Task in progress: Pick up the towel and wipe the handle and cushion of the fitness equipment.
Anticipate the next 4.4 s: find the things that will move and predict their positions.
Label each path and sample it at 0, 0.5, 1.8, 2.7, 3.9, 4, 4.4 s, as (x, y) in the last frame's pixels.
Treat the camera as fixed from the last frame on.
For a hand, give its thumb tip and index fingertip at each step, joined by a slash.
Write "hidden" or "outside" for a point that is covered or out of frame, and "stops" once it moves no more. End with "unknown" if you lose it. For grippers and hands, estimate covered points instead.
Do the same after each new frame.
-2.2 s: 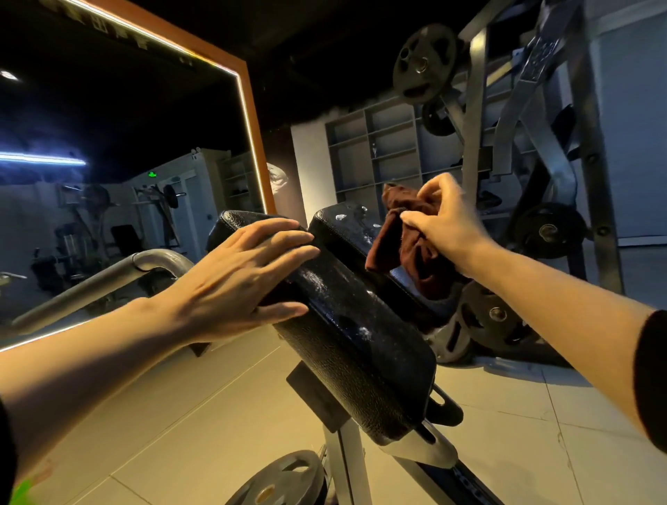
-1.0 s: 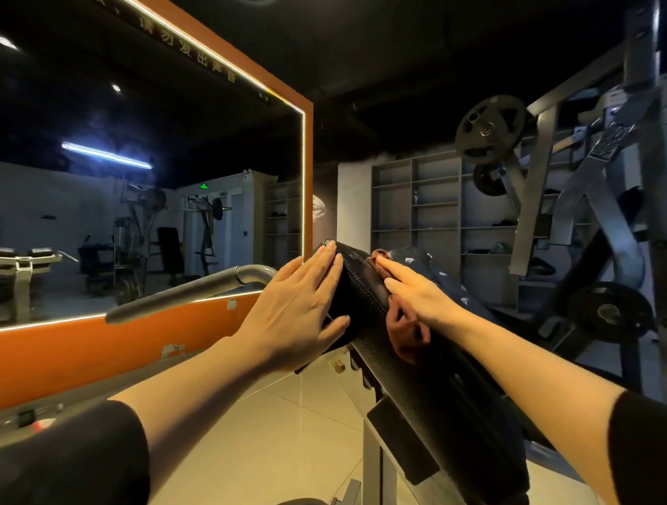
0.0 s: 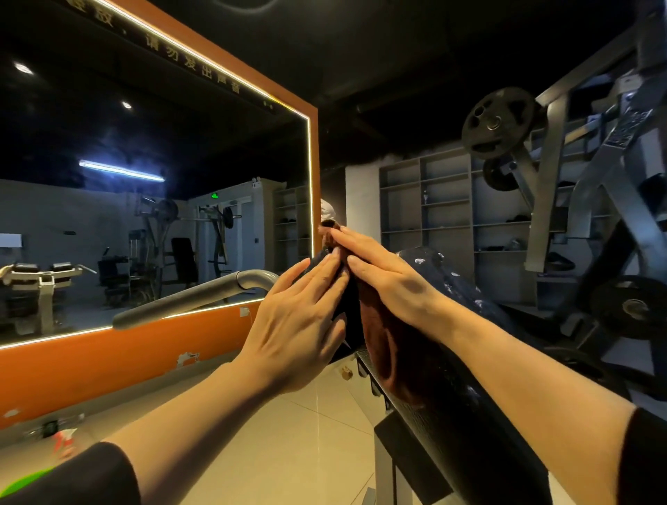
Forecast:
dark red towel: (384, 333) (431, 339) (429, 340) (406, 334) (398, 341) (406, 330) (403, 344)
left hand: (347, 310)/(343, 268) (345, 306)/(345, 274) (336, 309)/(342, 276) (334, 308)/(344, 280) (330, 312)/(340, 285) stops
right hand: (350, 257)/(334, 232) (390, 279)/(375, 254) (381, 277)/(362, 252) (360, 263)/(340, 237) (370, 277)/(343, 248) (381, 277)/(355, 250) (375, 278)/(351, 249)

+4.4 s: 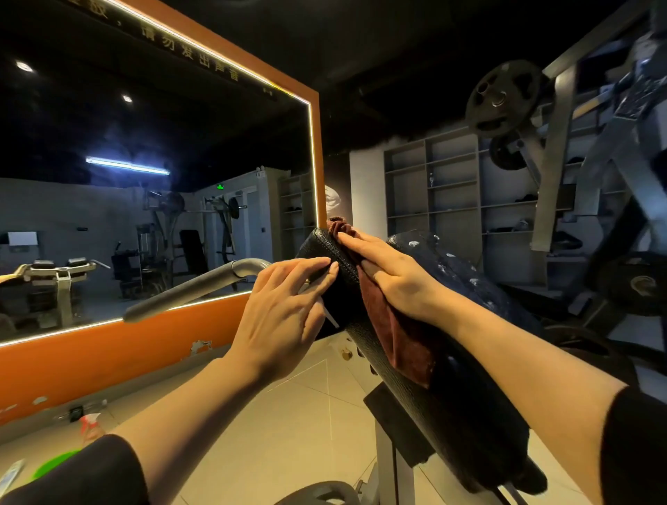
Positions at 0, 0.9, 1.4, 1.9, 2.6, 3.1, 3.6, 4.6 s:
dark red towel: (394, 323) (506, 407) (517, 437) (510, 446) (535, 455) (508, 418) (526, 439) (504, 443)
left hand: (321, 291)/(330, 269) (417, 434)/(396, 339) (444, 443)/(412, 344) (476, 462)/(418, 347) (471, 448)/(413, 348) (478, 445)/(414, 350) (476, 443)/(417, 351) (497, 465)/(415, 354)
right hand: (365, 260)/(342, 233) (487, 353)/(467, 320) (492, 365)/(466, 331) (490, 375)/(464, 335) (492, 368)/(468, 333) (455, 342)/(427, 308) (480, 380)/(448, 338) (464, 372)/(447, 335)

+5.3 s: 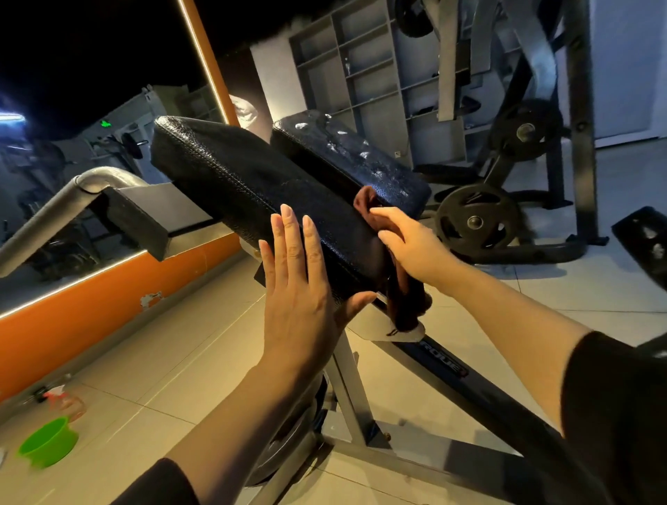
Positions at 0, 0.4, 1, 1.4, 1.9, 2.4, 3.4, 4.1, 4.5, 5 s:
dark red towel: (396, 266) (383, 275) (355, 226) (336, 209) (335, 206) (257, 143) (196, 144) (270, 149) (288, 159) (281, 159)
left hand: (375, 282)/(305, 218) (376, 281)/(309, 217) (276, 217)/(242, 162) (247, 176)/(220, 127) (237, 187)/(180, 144) (240, 193)/(176, 151) (240, 195)/(183, 157) (241, 195)/(181, 155) stops
right hand: (382, 232)/(371, 211) (353, 239)/(343, 212) (314, 195)/(303, 175) (300, 176)/(289, 156) (303, 172)/(286, 160) (255, 149)/(239, 130) (189, 140)/(159, 110) (267, 144)/(253, 129) (285, 147)/(271, 136) (280, 156)/(266, 141)

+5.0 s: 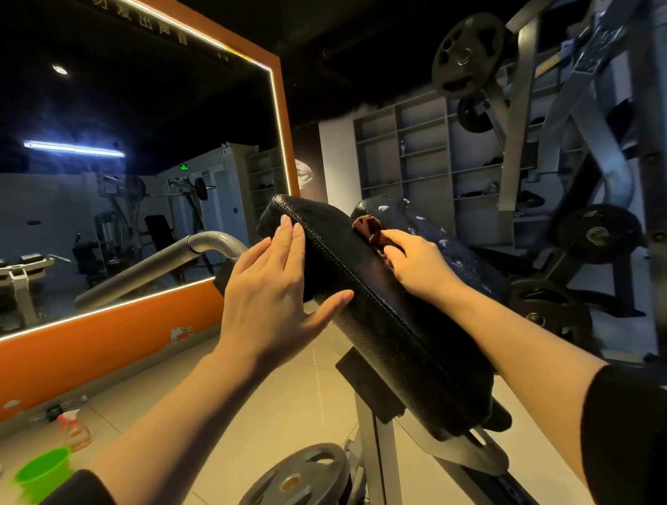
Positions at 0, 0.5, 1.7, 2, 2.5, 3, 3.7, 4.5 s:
dark red towel: (380, 245) (459, 336) (504, 417) (528, 417) (550, 429) (498, 389) (434, 311) (385, 258)
left hand: (354, 285)/(298, 228) (421, 398)/(379, 303) (453, 428)/(413, 335) (454, 428)/(416, 334) (417, 411)/(395, 330) (436, 411)/(395, 323) (322, 274)/(304, 230) (330, 279)/(297, 228)
right hand: (382, 242)/(367, 225) (440, 300)/(423, 279) (495, 369)/(476, 329) (483, 355)/(497, 299) (508, 368)/(495, 339) (473, 337)/(453, 312) (392, 261)/(373, 238) (346, 215)/(330, 200)

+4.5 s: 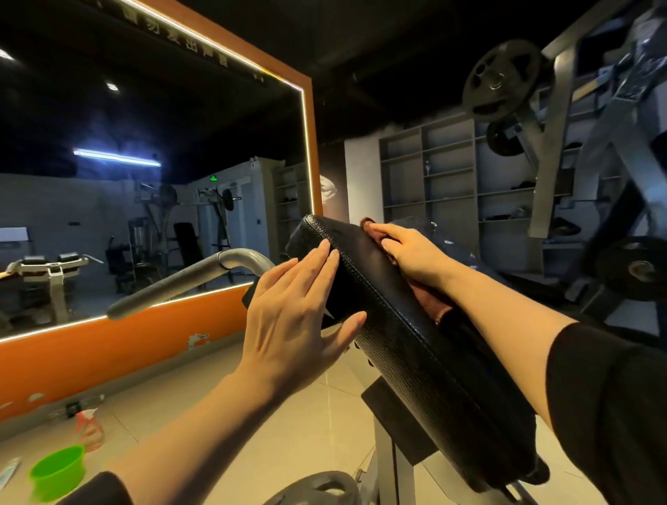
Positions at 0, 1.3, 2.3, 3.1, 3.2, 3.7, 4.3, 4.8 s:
dark red towel: (417, 286) (517, 399) outside outside hidden hidden hidden outside
left hand: (362, 307)/(330, 251) (456, 417)/(444, 334) outside/(451, 429) outside outside outside unknown
right hand: (378, 239)/(362, 223) (474, 339)/(457, 310) outside/(532, 482) outside outside unknown

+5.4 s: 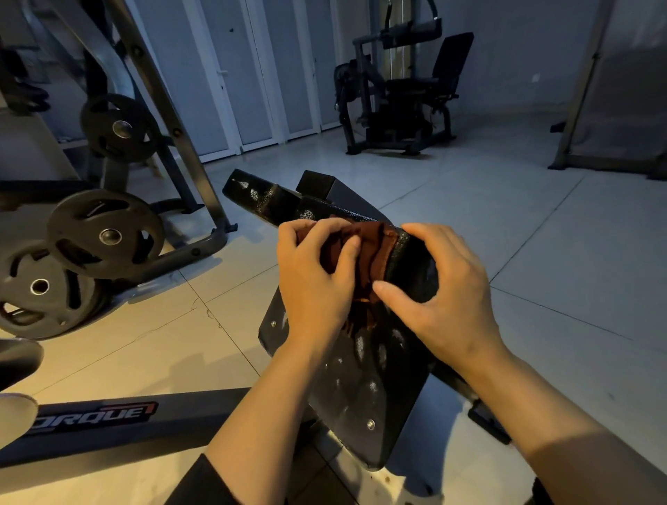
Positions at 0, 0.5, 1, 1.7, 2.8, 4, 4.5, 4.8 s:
dark red towel: (360, 260) (356, 255) (325, 252) (333, 238) (325, 219) (305, 211) (312, 209) (293, 197)
left hand: (353, 237)/(348, 224) (348, 227)/(344, 217) (328, 228)/(322, 218) (339, 228)/(336, 217) (328, 222)/(325, 206) (322, 215)/(317, 197) (307, 209)/(306, 194) (296, 205)/(287, 183)
right hand: (372, 275)/(393, 232) (381, 287)/(402, 229) (379, 290)/(401, 229) (371, 292)/(374, 247) (361, 274)/(367, 248) stops

